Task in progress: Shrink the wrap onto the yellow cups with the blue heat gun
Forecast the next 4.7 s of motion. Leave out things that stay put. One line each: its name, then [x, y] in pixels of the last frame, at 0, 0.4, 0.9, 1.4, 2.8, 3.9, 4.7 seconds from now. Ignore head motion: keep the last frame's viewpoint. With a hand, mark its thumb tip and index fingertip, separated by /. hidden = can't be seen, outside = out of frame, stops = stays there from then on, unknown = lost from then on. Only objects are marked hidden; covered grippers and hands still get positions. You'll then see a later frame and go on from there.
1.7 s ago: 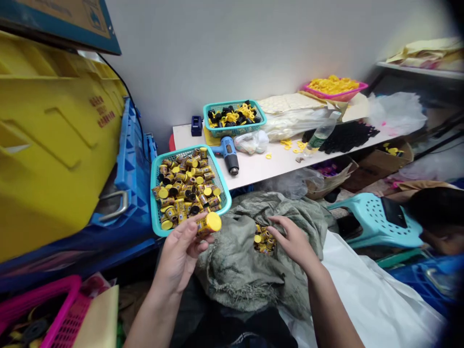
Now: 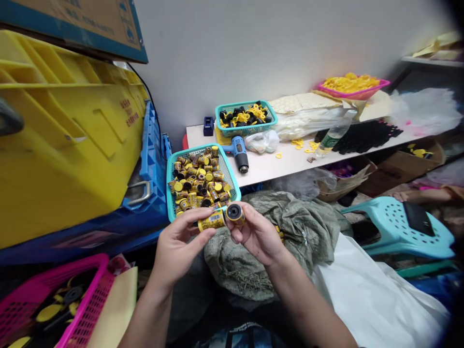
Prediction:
yellow cup: [211, 221] [222, 218] hidden hidden hidden hidden hidden
yellow cup: [235, 215] [269, 214] hidden hidden hidden hidden hidden
yellow cup: hidden hidden hidden hidden hidden [204, 220] [236, 224]
yellow cup: hidden hidden hidden hidden hidden [231, 209] [261, 223]
left hand: [213, 229]/[208, 214] [219, 206]/[221, 217] [229, 189]/[230, 188] [214, 170]/[212, 164] [216, 170]/[214, 165] [205, 227]/[201, 214] [229, 235]/[230, 218]
right hand: [243, 206]/[227, 209] [278, 210]/[263, 210] [249, 188]/[249, 182] [214, 172]/[214, 168] [211, 167]/[216, 165] [228, 220]/[227, 206] [256, 234]/[264, 223]

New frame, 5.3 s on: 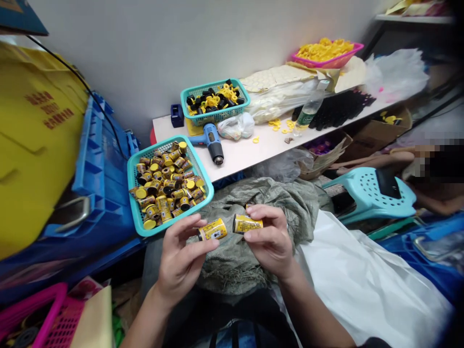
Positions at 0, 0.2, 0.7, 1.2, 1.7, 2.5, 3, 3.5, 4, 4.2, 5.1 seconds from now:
teal basket of yellow cups: [168, 185] [168, 185] [168, 185] [164, 185] [163, 187] [172, 281] stops
yellow cup: [212, 231] [225, 226] hidden hidden hidden hidden hidden hidden hidden hidden hidden
yellow cup: hidden hidden hidden hidden [179, 155] [200, 270] [217, 239] [218, 219] hidden hidden hidden
yellow cup: hidden hidden hidden hidden hidden hidden [177, 275] [172, 268] [195, 257] [193, 259] [187, 264]
left hand: [204, 243]/[219, 246] [212, 240]/[230, 238] [212, 229]/[220, 221] [164, 220]/[172, 214] [174, 217]/[184, 213] [163, 302]/[173, 301] [171, 294]/[174, 265] [169, 281]/[170, 262] [188, 268]/[189, 247] [183, 276]/[182, 255] [181, 281]/[170, 252]
right hand: [244, 234]/[244, 237] [249, 233]/[251, 234] [187, 191]/[185, 182] [177, 171]/[182, 162] [174, 165]/[182, 159] [176, 288]/[181, 261] [219, 245]/[215, 230] [216, 225]/[219, 212] [193, 271]/[197, 246] [195, 271]/[197, 242] [199, 278]/[194, 245]

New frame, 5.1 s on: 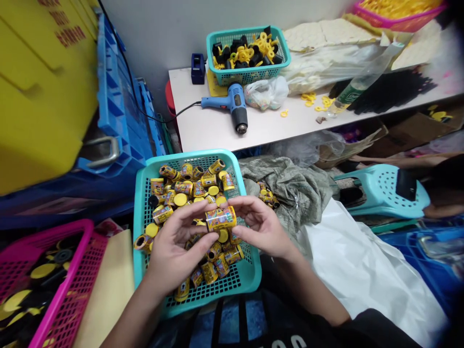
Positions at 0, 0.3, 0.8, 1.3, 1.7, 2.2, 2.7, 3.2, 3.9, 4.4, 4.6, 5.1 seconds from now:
teal basket of yellow cups: [195, 230] [195, 230] [192, 234] [194, 240] stops
yellow cup: hidden hidden hidden hidden hidden [179, 204] [179, 218] [183, 213] hidden hidden hidden hidden
yellow cup: hidden hidden hidden hidden hidden hidden [206, 201] [207, 211] hidden hidden hidden hidden
yellow cup: hidden hidden hidden hidden hidden hidden hidden hidden hidden hidden [193, 172] [202, 211]
yellow cup: hidden hidden hidden hidden hidden hidden hidden hidden hidden [204, 196] [226, 201] [235, 208]
left hand: [215, 232]/[207, 204] [212, 232]/[209, 205] [137, 195]/[139, 198] unknown
right hand: [231, 232]/[226, 203] [230, 233]/[228, 207] [239, 225]/[237, 201] [235, 177]/[234, 168] [221, 180]/[223, 175] [210, 202]/[213, 189] [207, 210]/[201, 193] [211, 226]/[214, 203] [252, 184]/[251, 174] [203, 203]/[205, 189] [227, 208]/[222, 193] [234, 222]/[233, 200]

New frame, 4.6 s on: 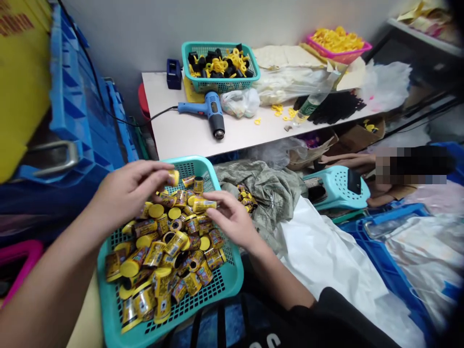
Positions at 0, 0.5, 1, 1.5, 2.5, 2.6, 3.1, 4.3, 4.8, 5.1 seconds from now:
yellow cup: [170, 178] [179, 216] [185, 216] [199, 217] hidden hidden hidden hidden hidden hidden
yellow cup: [204, 205] [212, 211] [215, 207] [222, 204] hidden hidden hidden hidden hidden hidden
yellow cup: hidden hidden hidden hidden [161, 194] [159, 203] [157, 224] [142, 198] hidden hidden
yellow cup: hidden hidden hidden hidden [183, 181] [189, 184] [196, 210] [211, 210] hidden hidden
left hand: [173, 177]/[177, 172] [184, 228]/[182, 205] [191, 224]/[186, 205] [187, 226]/[191, 210] [161, 202]/[169, 181] [156, 210]/[164, 188] [154, 236]/[159, 215] [146, 201]/[149, 193] [148, 188]/[154, 175] [143, 190]/[146, 182]
right hand: [205, 211]/[200, 198] [212, 225]/[211, 203] [215, 218]/[218, 203] [222, 215]/[224, 210] [183, 187]/[187, 178] [184, 190]/[189, 177] [192, 222]/[193, 201] [209, 226]/[213, 203] [190, 188]/[192, 190] [195, 188]/[195, 183]

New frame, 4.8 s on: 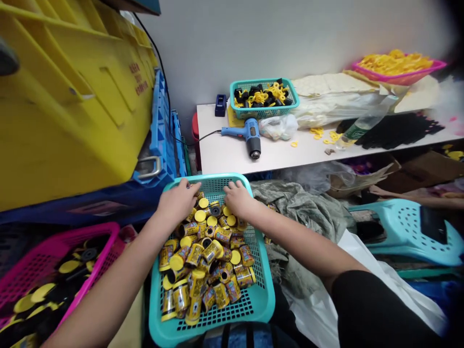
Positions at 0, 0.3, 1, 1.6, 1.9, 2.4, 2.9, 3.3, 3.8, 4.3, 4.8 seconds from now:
yellow cup: hidden hidden [188, 202] [192, 224] [189, 224] [191, 226] [176, 225] [172, 222] [174, 220] [184, 233] [224, 221]
yellow cup: hidden hidden [216, 199] [226, 220] [221, 221] hidden hidden hidden hidden hidden hidden
yellow cup: hidden hidden hidden hidden hidden hidden hidden hidden hidden [204, 223] [225, 230]
left hand: [194, 195]/[199, 185] [191, 197]/[193, 190] [189, 202]/[191, 198] [198, 232]/[188, 220] [190, 228]/[192, 216] [190, 231]/[188, 217] [176, 229]/[173, 216] [173, 224]/[175, 215] [177, 219]/[186, 220] [199, 230]/[200, 223] [208, 235]/[220, 218]
right hand: [226, 200]/[226, 202] [231, 201]/[230, 196] [211, 209]/[212, 197] [222, 232]/[223, 215] [221, 229]/[225, 215] [217, 199]/[223, 190] [194, 204]/[202, 201] [209, 203]/[209, 202] [208, 205]/[210, 201] [205, 239]/[203, 217] [227, 247]/[226, 216]

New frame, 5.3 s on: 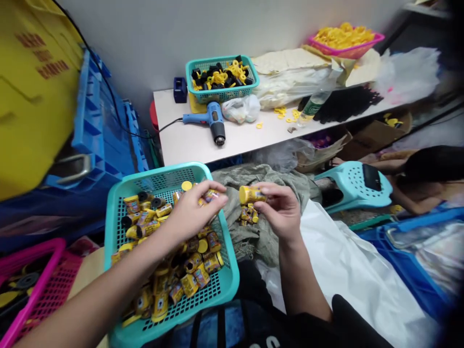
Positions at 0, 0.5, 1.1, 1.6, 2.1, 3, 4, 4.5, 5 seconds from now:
yellow cup: hidden hidden hidden [127, 228] [135, 230] [253, 205] hidden hidden hidden
yellow cup: hidden hidden hidden [160, 218] [170, 219] [277, 193] hidden hidden hidden
yellow cup: hidden hidden hidden hidden hidden hidden [116, 227] [134, 229] [140, 228]
yellow cup: hidden hidden hidden hidden hidden hidden [146, 197] [167, 211] [171, 214]
left hand: [224, 199]/[224, 194] [206, 191]/[206, 186] [138, 212]/[136, 201] [129, 232]/[140, 213] [141, 240]/[133, 224] [261, 223]/[259, 198] [111, 236]/[118, 217] [132, 239]/[132, 223] [136, 239]/[140, 221]
right hand: [252, 208]/[259, 196] [265, 197]/[266, 192] [148, 207]/[158, 201] [161, 230]/[153, 213] [173, 234]/[169, 216] [271, 200]/[276, 190] [139, 204]/[142, 191] [162, 228]/[171, 205] [162, 230]/[179, 209]

